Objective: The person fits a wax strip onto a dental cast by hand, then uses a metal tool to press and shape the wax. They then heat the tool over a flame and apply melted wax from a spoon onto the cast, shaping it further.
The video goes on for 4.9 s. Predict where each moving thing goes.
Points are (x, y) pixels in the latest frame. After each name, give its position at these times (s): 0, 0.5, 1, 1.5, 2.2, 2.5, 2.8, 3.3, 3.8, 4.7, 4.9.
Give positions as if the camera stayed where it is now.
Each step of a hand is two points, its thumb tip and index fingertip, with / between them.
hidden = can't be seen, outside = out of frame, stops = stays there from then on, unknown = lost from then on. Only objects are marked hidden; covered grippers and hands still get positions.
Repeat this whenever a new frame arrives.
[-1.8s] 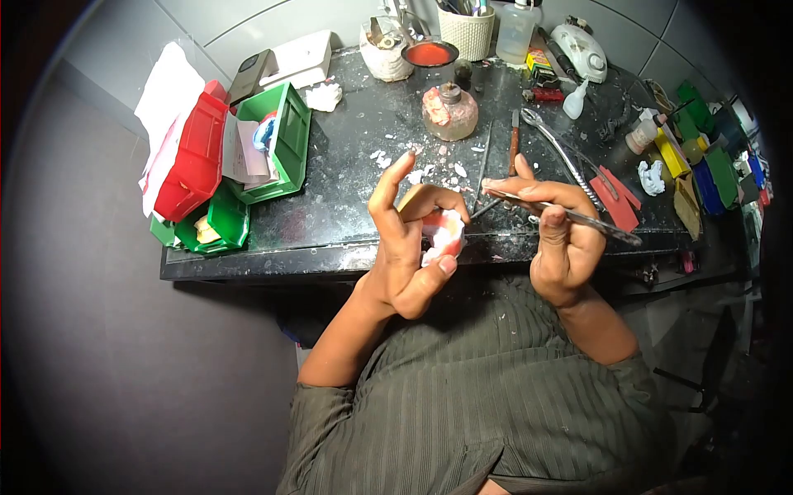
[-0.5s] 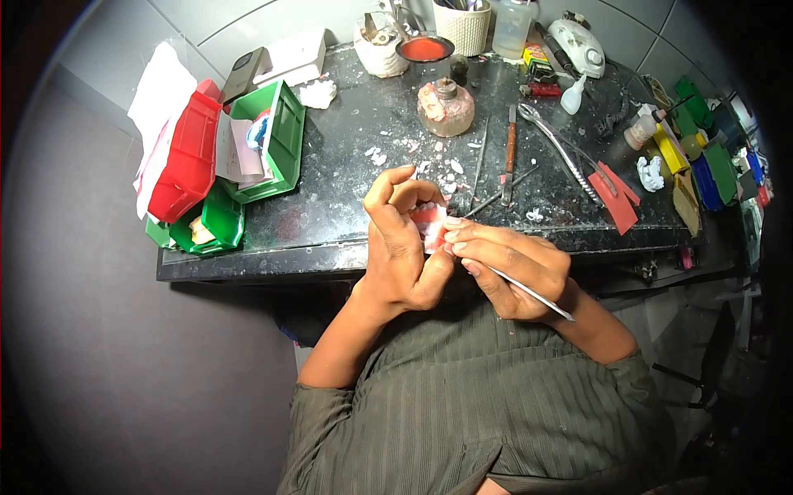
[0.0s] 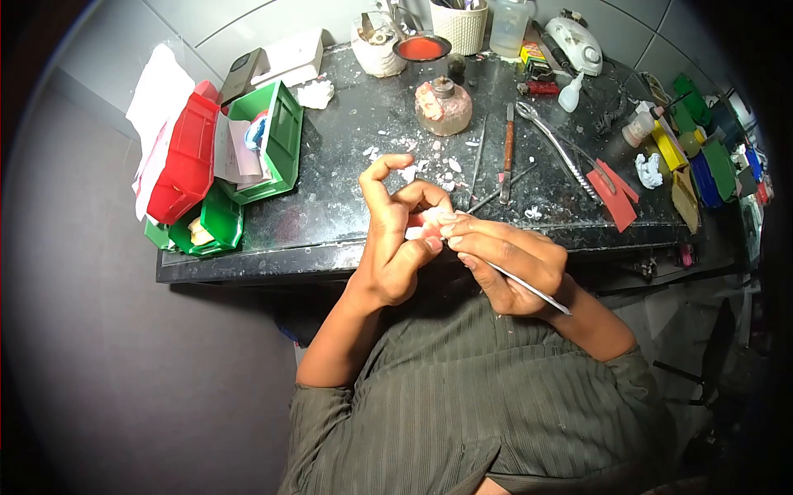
white dental cast with pink wax: (428, 225) (421, 256) (416, 260) (414, 262) (402, 271) (421, 242) (430, 228) (427, 228) (428, 230) (426, 238) (424, 239)
metal wax carving tool: (509, 276) (514, 285) (513, 280) (513, 278) (499, 272) (543, 226) (534, 257) (509, 291) stops
left hand: (437, 240)/(403, 156) (409, 259)/(434, 161) (403, 225)/(447, 171) (407, 218)/(445, 174) (404, 225)/(466, 189) (406, 227)/(424, 158) (441, 252)/(402, 168) (440, 247)/(408, 178) (448, 254)/(409, 176) (440, 256)/(415, 173) (445, 255)/(419, 175)
right hand: (470, 250)/(462, 237) (457, 272)/(452, 256) (457, 274)/(453, 260) (453, 274)/(448, 257) (451, 274)/(441, 261) (500, 220)/(489, 208) (491, 241)/(488, 224) (461, 269)/(453, 251) (462, 263)/(454, 246) stops

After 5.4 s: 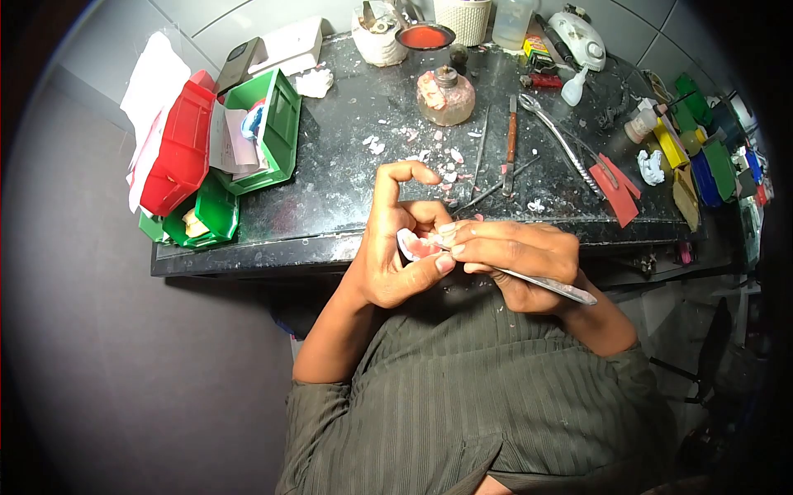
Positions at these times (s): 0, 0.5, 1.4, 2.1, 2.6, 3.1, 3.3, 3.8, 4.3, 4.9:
white dental cast with pink wax: (421, 245) (424, 242) (428, 225) (425, 227) (422, 245) (420, 250) (422, 248) (422, 245) (426, 217) (425, 216)
metal wax carving tool: (520, 275) (537, 243) (511, 283) (518, 276) (522, 257) (521, 254) (519, 249) (516, 264) (542, 234) (514, 262)
left hand: (451, 260)/(427, 175) (451, 258)/(424, 176) (443, 235)/(421, 184) (432, 238)/(412, 175) (413, 245)/(421, 166) (402, 253)/(426, 171) (409, 254)/(428, 169) (409, 251)/(429, 168) (441, 241)/(425, 172) (438, 240)/(422, 176)
right hand: (468, 264)/(462, 248) (491, 222)/(484, 212) (466, 258)/(463, 240) (466, 256)/(463, 235) (467, 256)/(461, 242) (466, 257)/(460, 246) (468, 252)/(463, 240) (464, 253)/(458, 238) (497, 216)/(493, 199) (467, 243)/(462, 226)

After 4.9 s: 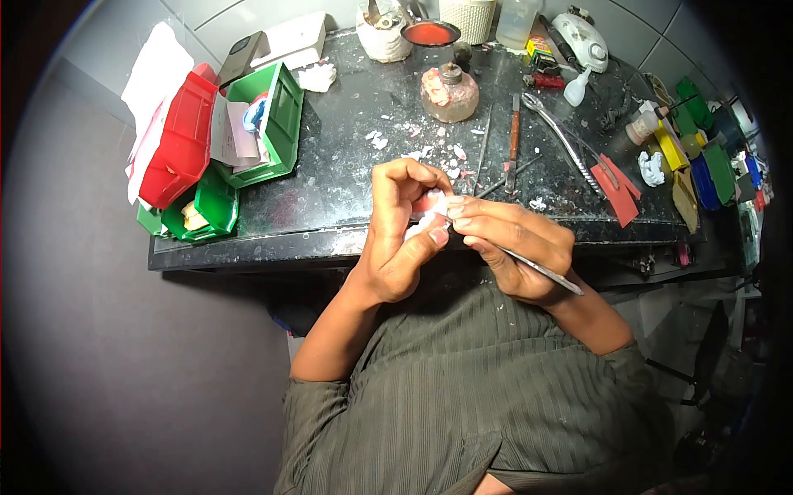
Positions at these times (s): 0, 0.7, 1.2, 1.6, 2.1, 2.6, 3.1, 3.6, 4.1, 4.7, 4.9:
white dental cast with pink wax: (429, 210) (430, 216) (432, 211) (437, 208) (431, 204) (426, 188) (437, 201) stops
metal wax carving tool: (518, 257) (522, 259) (520, 263) (548, 264) (579, 221) (556, 225) (520, 242) (516, 245) (515, 246) (519, 241) (520, 242)
left hand: (442, 235)/(427, 170) (441, 240)/(421, 174) (447, 229)/(420, 178) (438, 233)/(418, 171) (475, 237)/(435, 173) (440, 201)/(430, 173) (440, 205)/(441, 188) stops
right hand: (471, 238)/(466, 221) (477, 249)/(476, 227) (476, 239)/(470, 222) (492, 224)/(486, 206) (548, 212)/(540, 192) (516, 211)/(518, 188) (472, 233)/(474, 209) stops

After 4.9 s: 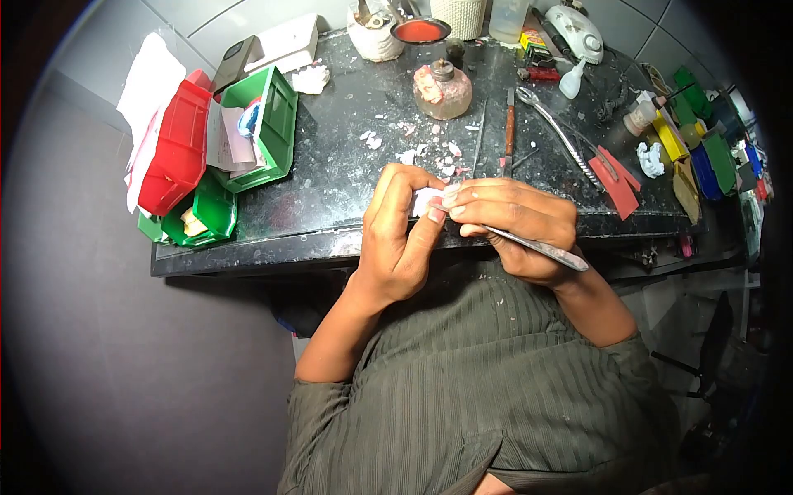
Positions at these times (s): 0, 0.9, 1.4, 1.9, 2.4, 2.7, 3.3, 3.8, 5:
metal wax carving tool: (515, 239) (538, 214) (517, 245) (517, 241) (517, 244) (517, 243) (527, 244) (523, 235) (523, 245)
left hand: (435, 205)/(435, 188) (435, 199)/(441, 188) (439, 205)/(439, 186) (440, 207)/(438, 188) (440, 202)/(437, 188) (440, 201)/(437, 189) (445, 201)/(451, 196) (442, 201)/(446, 195) (446, 200)/(445, 182)
right hand: (466, 227)/(463, 210) (487, 194)/(484, 179) (464, 230)/(463, 211) (469, 223)/(466, 209) (470, 220)/(469, 204) (472, 217)/(471, 202) (481, 210)/(477, 194) (476, 216)/(474, 203) (473, 219)/(474, 201)

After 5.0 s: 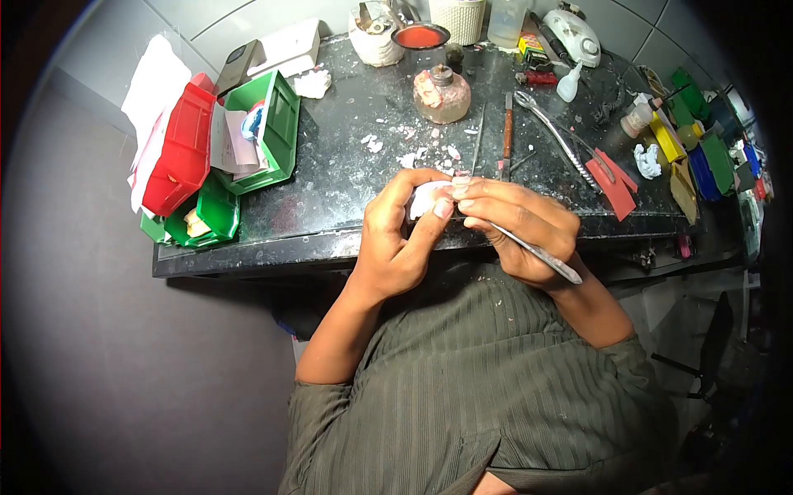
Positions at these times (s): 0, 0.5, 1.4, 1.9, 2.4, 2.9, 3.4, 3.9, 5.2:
white dental cast with pink wax: (430, 197) (430, 199) (426, 194) (433, 198) (434, 203) (434, 213) (436, 194) (433, 192) (429, 205)
metal wax carving tool: (520, 244) (519, 242) (525, 237) (526, 239) (520, 238) (522, 250) (535, 254) (547, 231) (506, 272)
left hand: (446, 201)/(444, 184) (444, 201)/(445, 190) (434, 196)/(443, 188) (448, 208)/(449, 192) (449, 211)/(449, 194) (438, 221)/(446, 216) (446, 206)/(453, 185) (411, 184)/(444, 179) (454, 218)/(416, 189)
right hand: (472, 219)/(472, 201) (470, 221)/(469, 205) (480, 213)/(479, 199) (478, 218)/(476, 203) (470, 223)/(469, 206) (475, 221)/(470, 211) (483, 228)/(474, 199) (507, 197)/(499, 168) (459, 245)/(453, 223)

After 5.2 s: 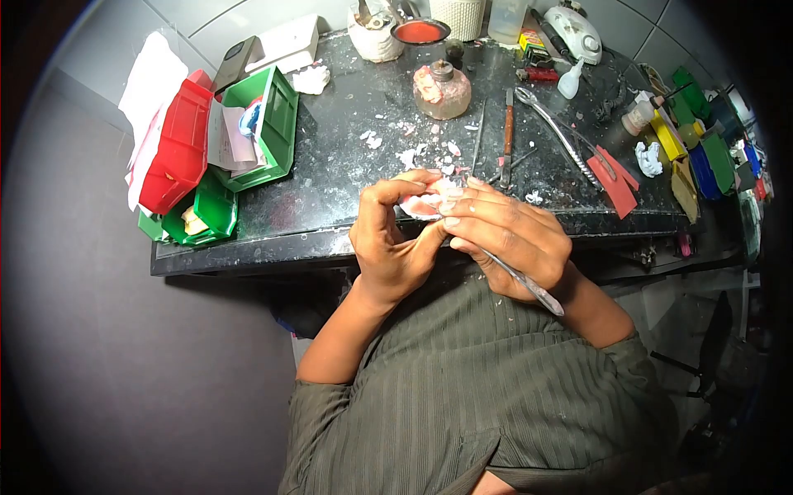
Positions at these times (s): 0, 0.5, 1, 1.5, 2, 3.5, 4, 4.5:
metal wax carving tool: (508, 270) (506, 264) (509, 263) (511, 261) (535, 237) (501, 270) (551, 233) (503, 278)
left hand: (454, 215)/(416, 186) (456, 215)/(418, 186) (455, 213)/(421, 185) (456, 214)/(423, 184) (465, 220)/(427, 185) (457, 222)/(414, 187) (451, 223)/(421, 163) (459, 231)/(409, 193)
right hand: (460, 242)/(454, 220) (462, 234)/(459, 214) (460, 238)/(461, 215) (468, 231)/(466, 210) (492, 208)/(492, 189) (458, 240)/(458, 220) (508, 211)/(499, 189) (451, 245)/(452, 224)

